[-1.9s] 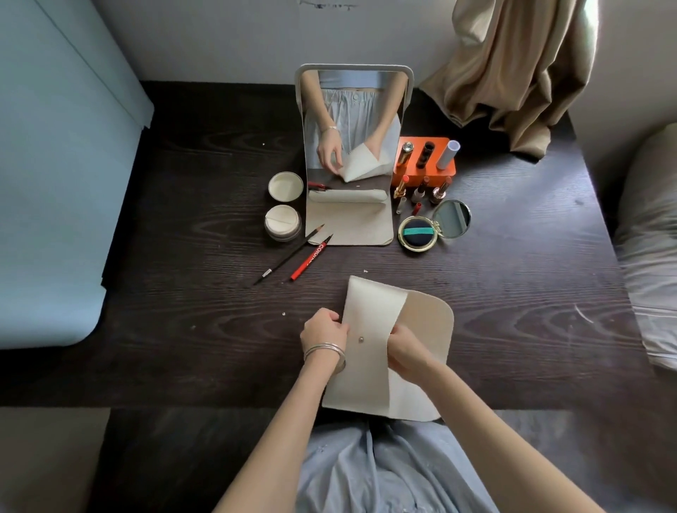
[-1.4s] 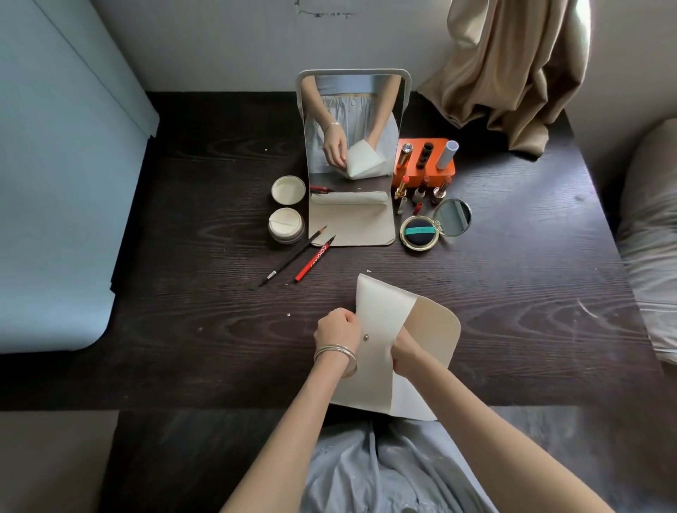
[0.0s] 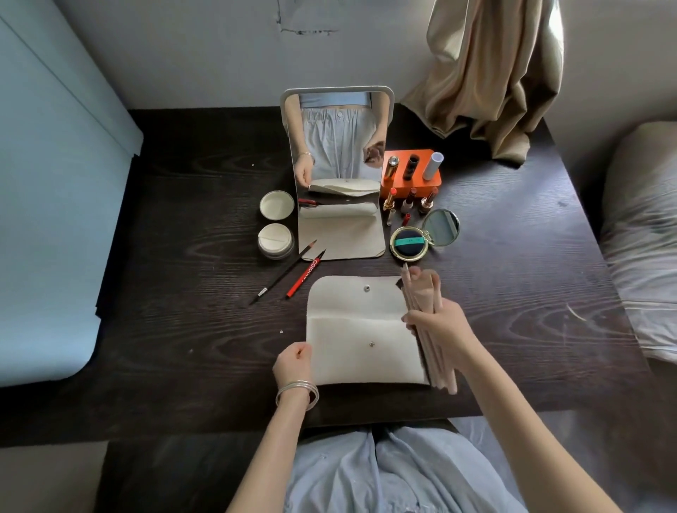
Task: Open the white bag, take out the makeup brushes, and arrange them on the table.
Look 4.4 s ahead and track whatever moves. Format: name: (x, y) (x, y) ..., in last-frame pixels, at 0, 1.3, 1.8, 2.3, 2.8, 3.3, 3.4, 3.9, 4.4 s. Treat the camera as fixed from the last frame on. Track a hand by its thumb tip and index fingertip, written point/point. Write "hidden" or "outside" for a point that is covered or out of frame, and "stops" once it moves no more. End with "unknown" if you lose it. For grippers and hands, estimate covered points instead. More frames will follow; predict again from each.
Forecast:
bunch of pink makeup brushes: (431, 331) (418, 330) (417, 329) (382, 330) (371, 332) (355, 333) stops
dark-handled fan brush with gold ferrule: hidden (404, 333) (402, 332) (358, 322) (325, 326) stops
wide flat pink brush: hidden hidden hidden (394, 328) (378, 328) (363, 329) (361, 329) (367, 332) (370, 330)
left hand: (303, 351)/(310, 360) (362, 350)/(332, 296) (361, 347)/(334, 295) (374, 333)/(360, 316) (331, 326)/(326, 325) (334, 328)/(324, 333) (331, 326)/(323, 330) (337, 331)/(324, 329) (338, 329)/(321, 326)
right hand: (406, 321)/(410, 318) (396, 320)/(401, 293) (392, 320)/(396, 310) (357, 316)/(360, 313) (347, 325)/(354, 321) (337, 319)/(347, 320) (335, 320)/(346, 320) (342, 323)/(350, 322) (346, 316)/(357, 315)

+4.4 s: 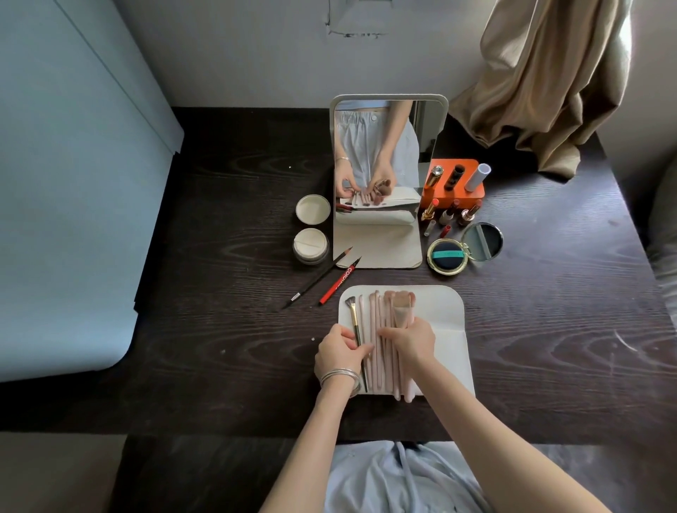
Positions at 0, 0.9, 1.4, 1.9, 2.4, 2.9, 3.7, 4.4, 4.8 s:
wide flat pink brush: (404, 344) (420, 344) (436, 346) (437, 349) (442, 348) (450, 347) (465, 351) (446, 346) (437, 345)
left hand: (372, 341)/(354, 336) (379, 342)/(381, 315) (384, 337)/(380, 323) (392, 328)/(378, 322) (411, 323)/(409, 329) (393, 322)/(385, 327) (431, 326)/(420, 327) (395, 321)/(397, 332) (385, 316)/(379, 308)
right hand: (379, 328)/(390, 327) (397, 325)/(407, 328) (417, 326)/(415, 326) (410, 333)/(413, 334) (409, 321)/(414, 328) (422, 326)/(431, 334) (437, 332)/(443, 338) (421, 333)/(430, 335) (415, 330)/(420, 331)

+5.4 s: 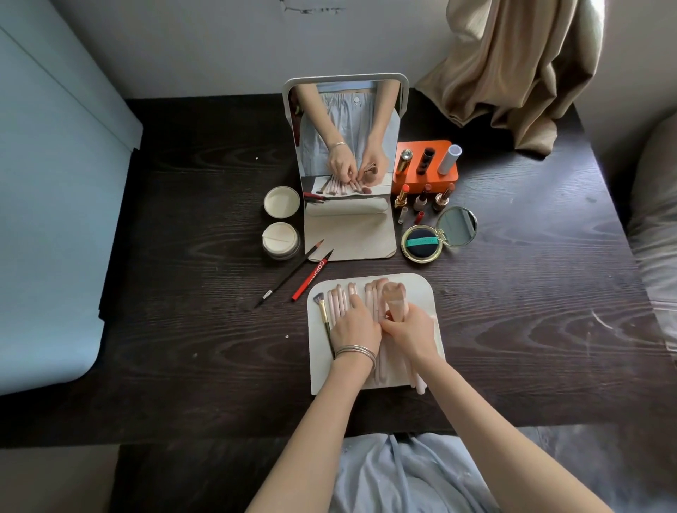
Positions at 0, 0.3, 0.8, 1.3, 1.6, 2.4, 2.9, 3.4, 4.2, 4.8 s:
wide flat pink brush: (408, 336) (407, 337) (405, 344) (405, 344) (404, 348) (419, 342) (421, 345) (370, 326) (384, 327) (389, 330)
large round pink powder brush: hidden (403, 335) (399, 340) (399, 341) (399, 345) (403, 331) (417, 341) (414, 336) (428, 339) (407, 327)
tapered pink brush: hidden hidden hidden hidden hidden hidden hidden (419, 338) (433, 341) (410, 331)
left hand: (370, 313)/(357, 300) (366, 313)/(352, 307) (352, 321)/(343, 323) (373, 394)/(368, 352) (374, 383)/(368, 351) (412, 340)/(401, 328) (419, 337)/(408, 330) (377, 326)/(375, 321) (387, 319)/(384, 319) (394, 311)/(392, 320)
right hand: (380, 321)/(387, 322) (376, 319)/(385, 319) (374, 327)/(382, 326) (372, 327)/(383, 328) (373, 332)/(384, 332) (402, 305)/(390, 301) (406, 310)/(408, 315) (406, 302)/(401, 312) (402, 321)/(415, 322) (404, 301)/(395, 298)

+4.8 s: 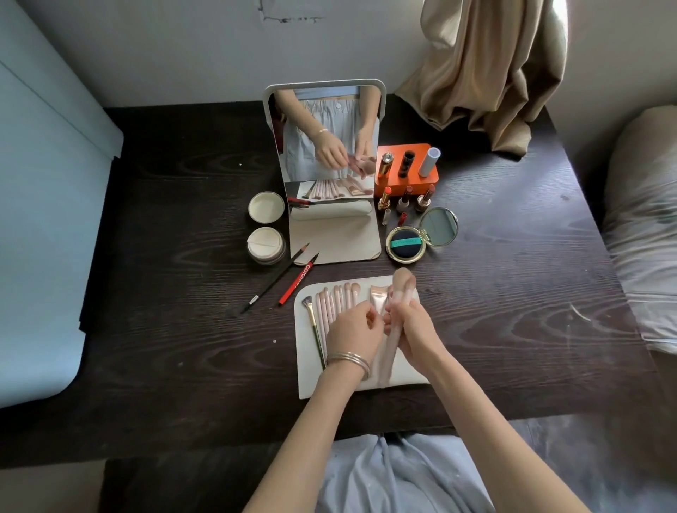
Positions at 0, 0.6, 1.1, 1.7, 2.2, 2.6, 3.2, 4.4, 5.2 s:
large round pink powder brush: (394, 326) (412, 322) (407, 330) (407, 330) (406, 330) (405, 330) (403, 329) (390, 330) (390, 330)
tapered pink brush: (397, 330) (365, 323) (368, 324) (364, 329) stops
left hand: (380, 311)/(378, 319) (363, 325)/(363, 326) (364, 314)/(358, 319) (368, 323)/(356, 332) (368, 331)/(354, 319) (367, 319)/(354, 316) (363, 308)/(356, 304) (378, 380)/(376, 339) (364, 384)/(356, 330)
right hand: (390, 300)/(380, 298) (396, 299)/(399, 304) (388, 321)/(400, 326) (385, 318)/(398, 325) (378, 325)/(398, 328) (375, 325)/(396, 329) (374, 327)/(390, 327) (389, 316)/(402, 322) (390, 333)/(397, 338)

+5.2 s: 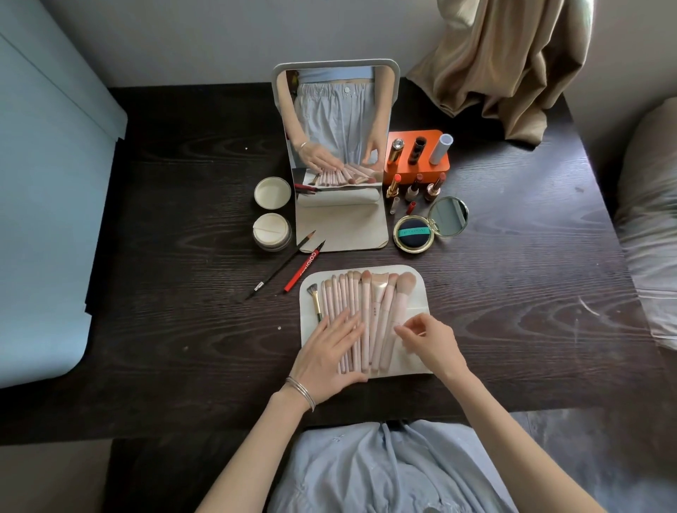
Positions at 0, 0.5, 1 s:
left hand: (368, 373)/(361, 319) (367, 371)/(363, 323) (350, 355)/(333, 311)
right hand: (395, 323)/(403, 328) (383, 344)/(393, 348) (419, 322)/(423, 320)

